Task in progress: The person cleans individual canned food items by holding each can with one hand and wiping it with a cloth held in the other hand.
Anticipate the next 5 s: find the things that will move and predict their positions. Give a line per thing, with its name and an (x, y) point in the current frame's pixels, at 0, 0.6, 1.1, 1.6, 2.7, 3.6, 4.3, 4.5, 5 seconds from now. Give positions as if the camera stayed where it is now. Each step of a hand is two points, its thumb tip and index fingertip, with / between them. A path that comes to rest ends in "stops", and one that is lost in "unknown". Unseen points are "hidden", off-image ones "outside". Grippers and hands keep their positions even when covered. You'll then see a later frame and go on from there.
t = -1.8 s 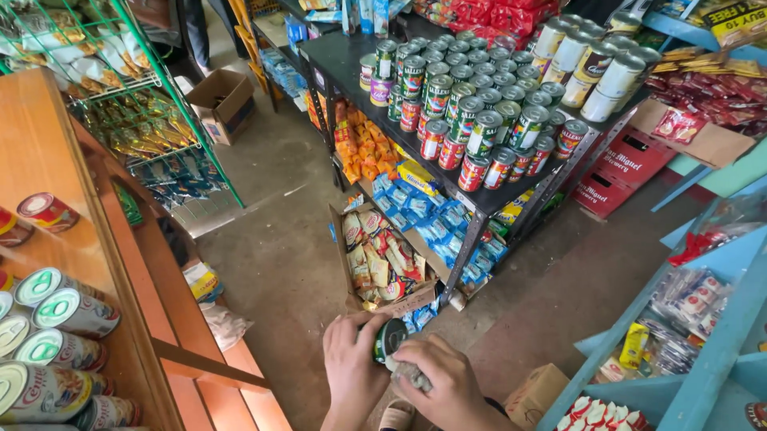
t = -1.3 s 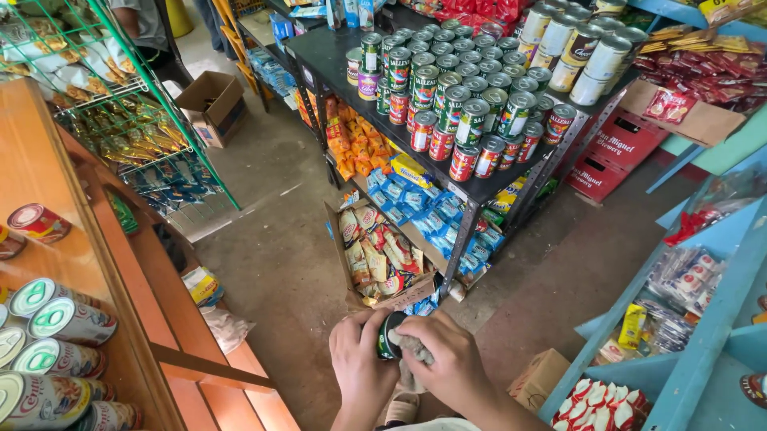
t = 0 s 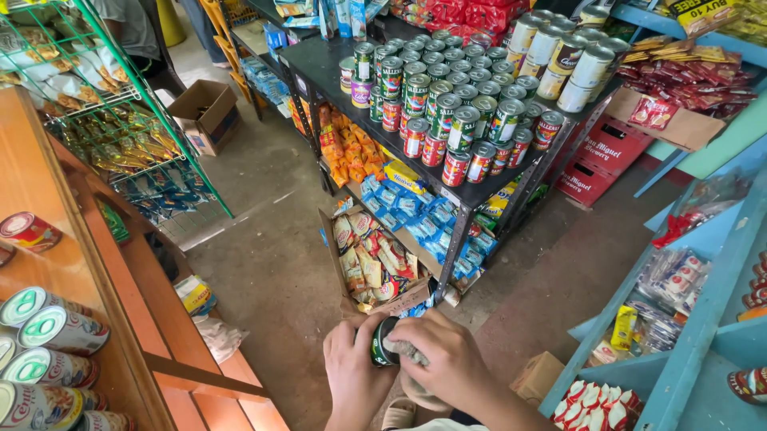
small green-labeled can: (382, 342) (380, 337) (380, 335) (377, 335) (375, 352) (382, 331) (366, 329) (380, 337) (377, 338)
gray-beige cloth: (413, 369) (413, 375) (405, 360) (403, 364) (397, 371) (396, 392) (396, 364) (399, 372) (398, 370)
left hand: (390, 353)/(382, 315) (390, 353)/(382, 311) (389, 349)/(381, 310) (389, 349)/(380, 309) (392, 363)/(385, 321) (388, 345)/(381, 311) (372, 332)/(362, 305) (387, 343)/(383, 310) (370, 347)/(377, 311)

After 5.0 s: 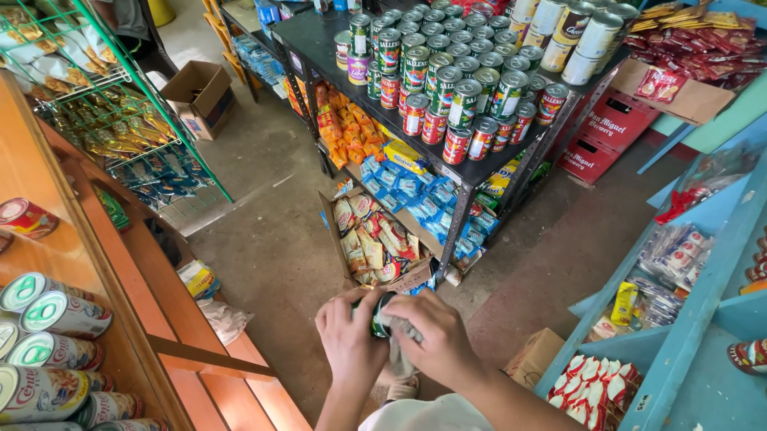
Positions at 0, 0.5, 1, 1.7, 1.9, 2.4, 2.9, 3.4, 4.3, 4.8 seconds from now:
gray-beige cloth: (400, 347) (400, 343) (403, 327) (393, 342) (408, 361) (408, 355) (403, 359) (402, 352) (405, 342) (403, 349)
left hand: (372, 326)/(378, 290) (372, 322)/(370, 287) (382, 323)/(376, 288) (375, 330)/(370, 295) (391, 341)/(386, 305) (396, 341)/(387, 303) (383, 332)/(375, 295) (391, 336)/(381, 298) (394, 341)/(382, 300) (384, 335)/(375, 301)
right hand: (395, 328)/(389, 310) (396, 327)/(391, 308) (397, 314)/(394, 296) (390, 332)/(380, 311) (400, 343)/(392, 321) (402, 346)/(394, 321) (395, 339)/(381, 312) (399, 340)/(385, 317) (395, 336)/(386, 316) (396, 347)/(389, 326)

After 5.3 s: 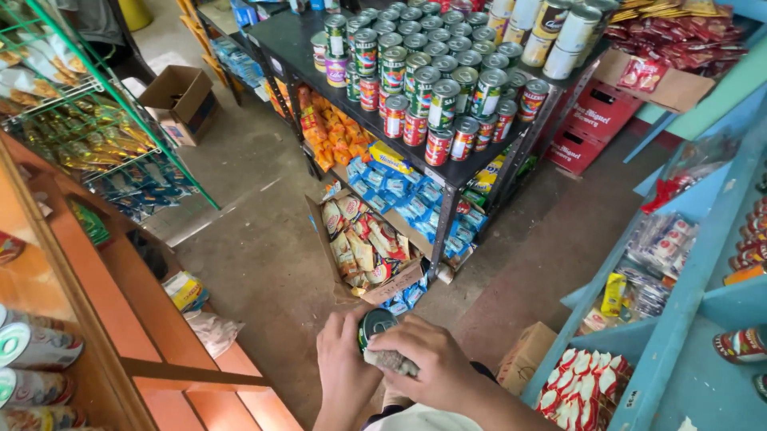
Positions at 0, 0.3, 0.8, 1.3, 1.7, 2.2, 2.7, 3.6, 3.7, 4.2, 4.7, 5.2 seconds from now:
gray-beige cloth: (392, 364) (416, 365) (399, 359) (394, 351) (395, 360) (400, 366) (396, 360) (399, 353) (391, 356) (402, 358) (409, 356) (408, 361)
left hand: (384, 344)/(370, 307) (400, 345)/(373, 316) (389, 347)/(387, 310) (375, 337)/(367, 306) (375, 326)/(368, 299) (375, 334)/(370, 302) (367, 330)/(363, 300) (362, 328)/(361, 298) (366, 328)/(364, 297) (382, 330)/(376, 299) (383, 340)/(384, 303) (380, 330)/(371, 304)
right hand: (384, 365)/(379, 346) (407, 335)/(403, 312) (394, 349)/(391, 332) (386, 328)/(382, 311) (387, 336)/(380, 318) (388, 328)/(382, 310) (392, 322)/(386, 303) (393, 333)/(390, 316) (390, 345)/(387, 328) (391, 335)/(389, 319) (399, 315)/(398, 301) (395, 323)/(397, 310)

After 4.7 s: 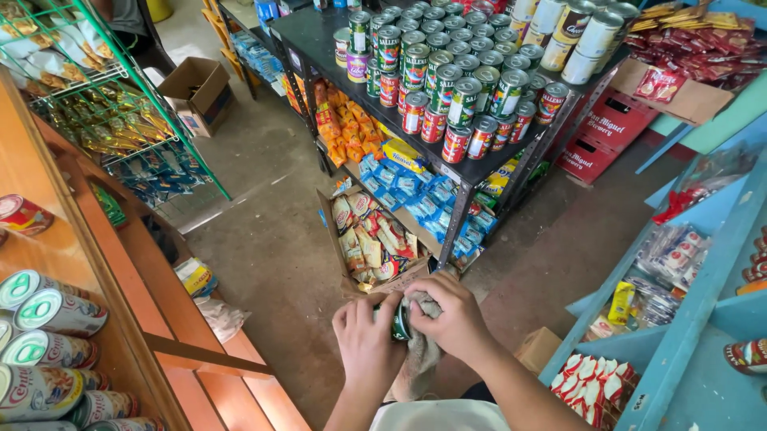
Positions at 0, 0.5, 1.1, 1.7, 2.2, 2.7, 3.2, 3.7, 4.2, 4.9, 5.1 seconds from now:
small green-labeled can: (398, 320) (387, 320) (396, 321) (388, 318) (385, 309) (393, 317) (395, 317) (407, 322) (398, 322) stops
left hand: (393, 331)/(396, 294) (391, 321)/(384, 294) (402, 325)/(394, 295) (392, 322)/(387, 293) (385, 318)/(381, 285) (387, 323)/(391, 290) (391, 324)/(397, 292) (403, 328)/(407, 295) (398, 329)/(396, 298) (399, 324)/(391, 292) (394, 329)/(394, 294)
right hand: (411, 307)/(411, 293) (407, 315)/(409, 301) (404, 331)/(407, 316) (410, 316)/(414, 303) (404, 330)/(405, 313) (401, 316)/(401, 298) (404, 313)/(406, 297) (421, 307)/(423, 290) (414, 315)/(417, 298) (405, 330)/(405, 315) (414, 313)/(416, 300)

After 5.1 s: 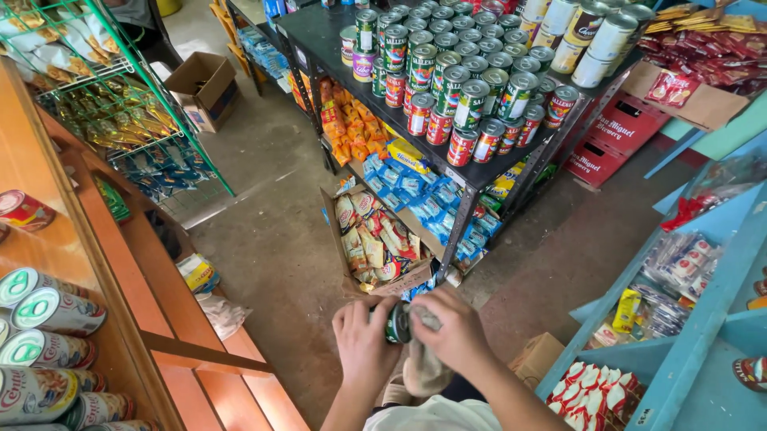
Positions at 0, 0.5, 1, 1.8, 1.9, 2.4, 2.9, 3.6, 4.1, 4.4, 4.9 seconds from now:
gray-beige cloth: (423, 353) (409, 349) (412, 341) (413, 347) (411, 351) (415, 352) (418, 345) (420, 355) (412, 344) (418, 358) (415, 350)
left hand: (394, 333)/(395, 299) (390, 327)/(386, 295) (396, 329)/(391, 296) (395, 323)/(391, 292) (392, 334)/(396, 299) (396, 327)/(394, 298) (397, 325)/(390, 294) (400, 330)/(392, 299) (391, 331)/(378, 297) (394, 340)/(387, 306) (392, 344)/(380, 307)
right hand: (415, 318)/(417, 305) (403, 339)/(405, 324) (400, 336)/(404, 322) (401, 330)/(401, 315) (404, 321)/(405, 305) (409, 314)/(412, 299) (409, 332)/(411, 317) (411, 318)/(413, 303) (401, 336)/(406, 321) (402, 329)/(405, 315) (403, 347)/(405, 333)

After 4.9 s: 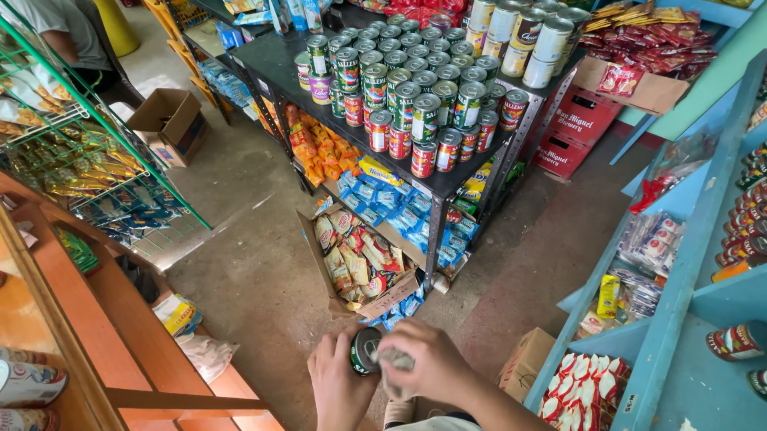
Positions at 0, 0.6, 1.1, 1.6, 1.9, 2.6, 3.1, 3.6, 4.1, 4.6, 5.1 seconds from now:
small green-labeled can: (364, 351) (352, 343) (367, 350) (369, 354) (365, 349) (365, 345) (370, 346) (376, 353) (375, 346) (300, 340) (274, 325)
gray-beige cloth: (398, 368) (380, 366) (388, 357) (392, 369) (388, 374) (388, 368) (394, 374) (398, 381) (404, 371) (310, 340) (300, 333)
left hand: (377, 363)/(360, 327) (362, 353)/(345, 319) (374, 358)/(366, 323) (373, 366)/(367, 327) (374, 355)/(365, 324) (370, 351)/(361, 321) (380, 349)/(370, 321) (387, 355)/(373, 323) (380, 353)/(373, 322) (308, 340)/(287, 314) (284, 321)/(258, 303)
right hand: (385, 366)/(385, 352) (372, 363)/(373, 347) (376, 349)/(378, 335) (376, 343)/(379, 329) (372, 362)/(374, 346) (377, 359)/(379, 343) (375, 356)/(377, 339) (386, 340)/(387, 322) (397, 346)/(396, 330) (296, 333)/(287, 318) (275, 320)/(264, 309)

